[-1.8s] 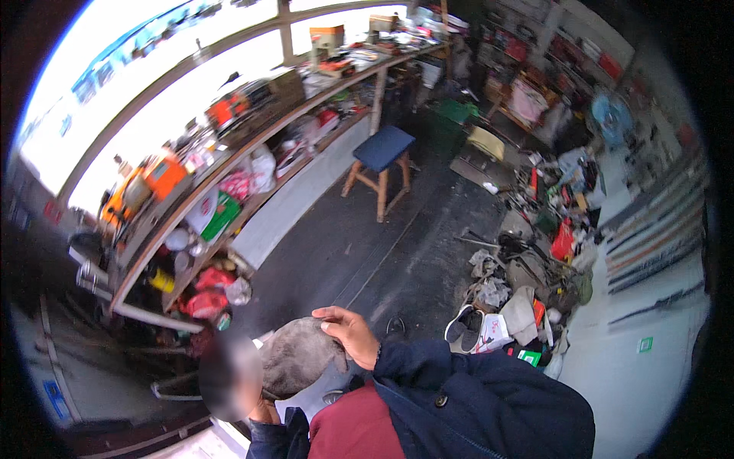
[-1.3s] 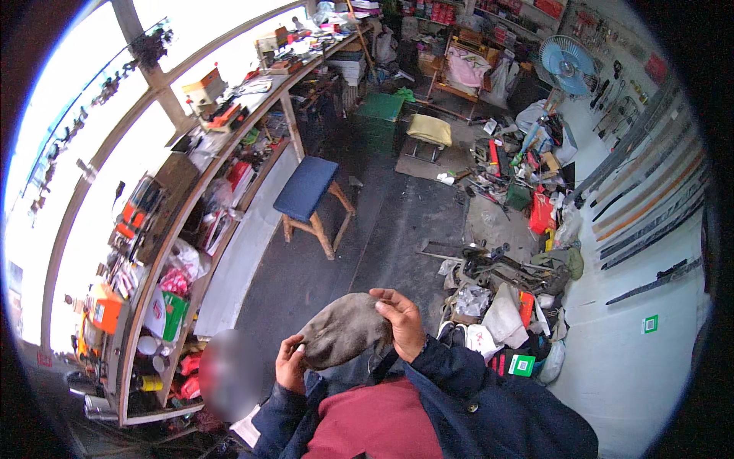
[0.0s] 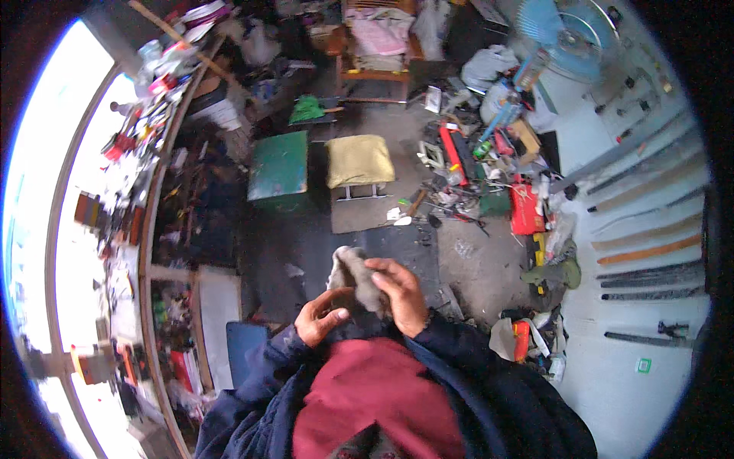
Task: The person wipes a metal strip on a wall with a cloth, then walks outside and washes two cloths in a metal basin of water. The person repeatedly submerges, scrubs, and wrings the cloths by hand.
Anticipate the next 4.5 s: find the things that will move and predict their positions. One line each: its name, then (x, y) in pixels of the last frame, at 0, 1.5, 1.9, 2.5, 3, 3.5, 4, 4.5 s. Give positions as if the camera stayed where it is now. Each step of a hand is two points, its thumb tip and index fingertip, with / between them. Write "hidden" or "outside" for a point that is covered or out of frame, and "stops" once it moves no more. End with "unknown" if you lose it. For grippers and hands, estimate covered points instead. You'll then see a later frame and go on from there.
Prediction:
gray cloth: (359, 279) (309, 119) (365, 114) (364, 127) (384, 138) (387, 137) (371, 142) (384, 139)
green cloth: (306, 109) (306, 109) (301, 108) (335, 123) (360, 146) (361, 151) (358, 162) (386, 159)
folding stool with yellow cushion: (359, 162) (359, 162) (359, 162) (359, 162) (366, 176) (356, 178) (344, 185) (348, 204)
left hand: (345, 312)/(349, 292) (316, 119)/(311, 122) (363, 118)/(356, 125) (370, 121)/(354, 137) (383, 135)/(379, 143) (380, 133)/(381, 143) (370, 137)/(367, 152) (383, 132)/(383, 149)
right hand: (376, 277)/(366, 267) (335, 93)/(333, 94) (320, 110)/(312, 103) (351, 120)/(350, 125) (364, 154)/(362, 152) (365, 164)/(360, 162) (352, 156)/(342, 160) (328, 180)/(316, 195)

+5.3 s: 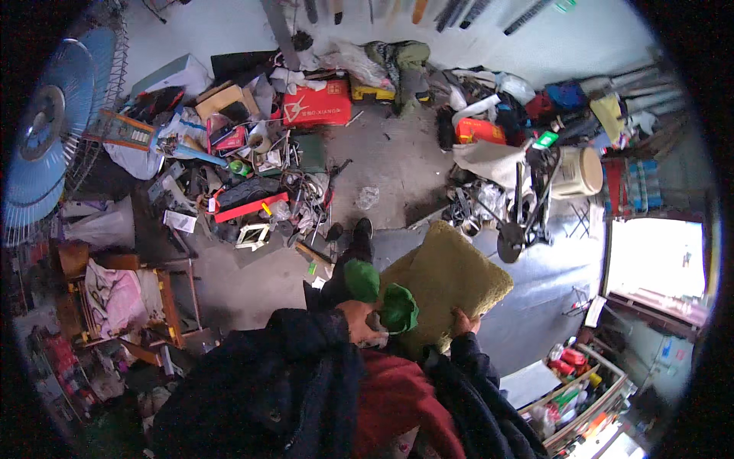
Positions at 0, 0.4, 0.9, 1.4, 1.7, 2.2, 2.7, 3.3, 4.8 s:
gray cloth: (375, 325) (380, 281) hidden hidden hidden hidden (399, 242) (511, 290) (619, 310)
green cloth: (385, 299) (388, 262) (390, 299) (400, 322) (392, 322) (366, 290) (392, 214) (537, 278) (598, 363)
folding stool with yellow cushion: (445, 282) (443, 214) (419, 160) (374, 145) (388, 160) (379, 140) (379, 140) (379, 140) hidden
left hand: (382, 338)/(385, 309) (390, 289)/(389, 270) (386, 302)/(381, 307) (404, 318)/(397, 325) (398, 300)/(388, 307) (388, 269)/(371, 269) (403, 242)/(396, 220) (511, 301)/(519, 291) (627, 296)/(623, 302)
right hand: (455, 308)/(466, 300) (483, 237)/(478, 231) (442, 169)/(445, 168) (404, 156)/(406, 158) (409, 179)/(414, 171) (394, 181)/(411, 184) (453, 296)/(455, 299) (527, 309)/(510, 291) (600, 364)/(602, 363)

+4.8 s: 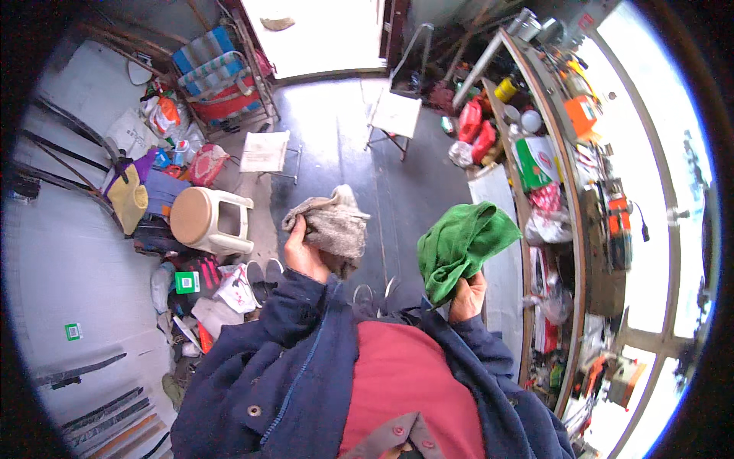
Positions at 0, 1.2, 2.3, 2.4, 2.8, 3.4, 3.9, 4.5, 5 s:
gray cloth: (333, 229) hidden outside outside outside outside outside outside outside
green cloth: (461, 244) (295, 26) outside outside outside outside outside outside outside
left hand: (297, 215)/(318, 206) (269, 27)/(276, 31) outside outside outside outside outside outside outside
right hand: (456, 271)/(458, 254) (329, 15)/(324, 17) outside outside outside outside outside outside outside

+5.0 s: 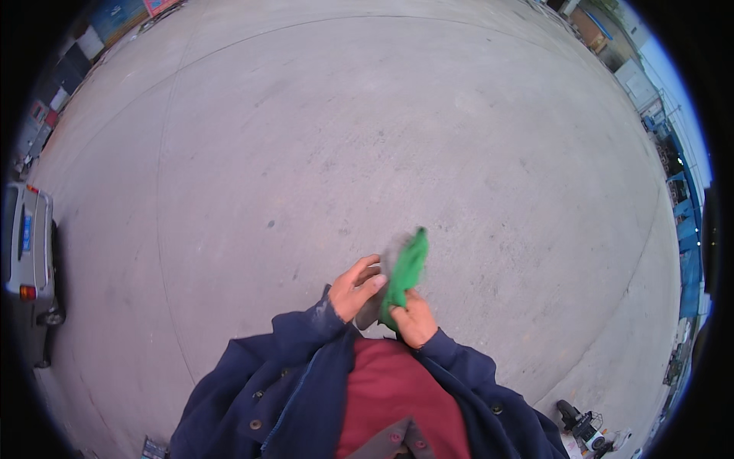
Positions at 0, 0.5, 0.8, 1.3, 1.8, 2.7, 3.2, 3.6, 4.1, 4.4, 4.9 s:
gray cloth: (383, 275) hidden hidden hidden hidden hidden hidden hidden hidden outside outside
green cloth: (405, 273) (405, 84) (416, 34) (439, 7) outside outside outside outside outside outside outside
left hand: (381, 281)/(382, 262) (382, 78)/(389, 80) (414, 33)/(415, 35) outside/(437, 3) outside outside outside outside outside outside outside
right hand: (394, 307)/(390, 298) (442, 104)/(437, 102) (434, 47)/(433, 49) (447, 11)/(450, 16) outside outside outside outside outside outside outside

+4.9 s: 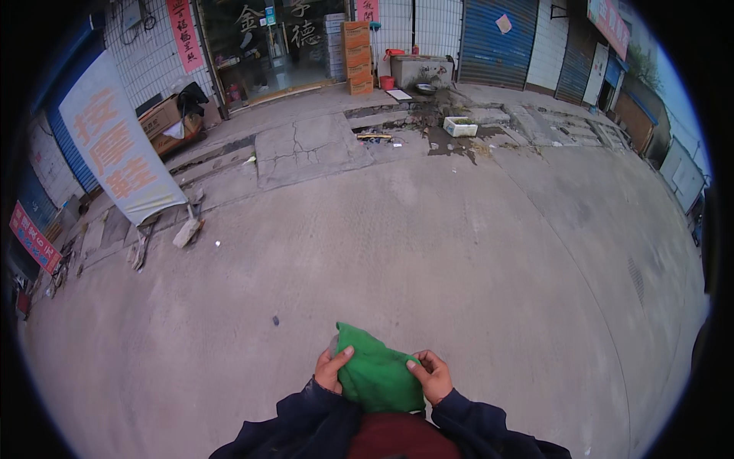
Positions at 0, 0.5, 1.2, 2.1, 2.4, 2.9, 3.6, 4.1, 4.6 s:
gray cloth: (334, 343) (378, 167) (386, 102) (391, 68) (394, 63) (403, 58) (415, 60) (419, 71) (421, 77)
green cloth: (377, 372) (399, 189) (406, 108) (415, 76) (410, 68) (419, 63) (427, 68) (430, 74) (429, 81)
left hand: (351, 349)/(357, 340) (387, 158)/(389, 160) (382, 92)/(386, 95) (389, 62)/(389, 64) (393, 59)/(394, 61) (403, 54)/(404, 56) (414, 57)/(414, 60) (419, 68)/(419, 70) (419, 79)/(420, 82)
right hand: (410, 363)/(411, 361) (420, 182)/(420, 184) (417, 97)/(417, 98) (418, 68)/(418, 68) (414, 62)/(414, 63) (420, 59)/(420, 60) (428, 67)/(428, 68) (427, 72)/(430, 74) (421, 79)/(423, 81)

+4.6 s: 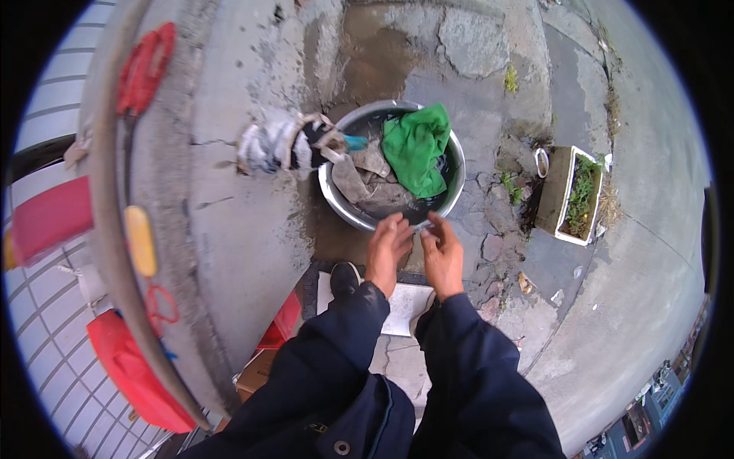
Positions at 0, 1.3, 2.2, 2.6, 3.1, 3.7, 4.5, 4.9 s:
gray cloth: (367, 184) (367, 184) (367, 184) (369, 180) (371, 176) (374, 171) (370, 164) (370, 164)
green cloth: (416, 147) (395, 169) (381, 175) (391, 166) (387, 168) (426, 155) (396, 173) (403, 175)
left hand: (390, 222)/(398, 214) (372, 160)/(399, 159) (371, 155)/(389, 158) (372, 154)/(389, 152) (377, 146)/(370, 139) (420, 183)/(412, 167) (378, 155)/(402, 163) (392, 164)/(411, 164)
right hand: (427, 230)/(432, 213) (385, 175)/(398, 168) (371, 177)/(384, 177) (394, 151)/(394, 157) (387, 166)/(396, 160) (421, 137)/(425, 131) (388, 176)/(396, 175) (399, 170)/(400, 175)

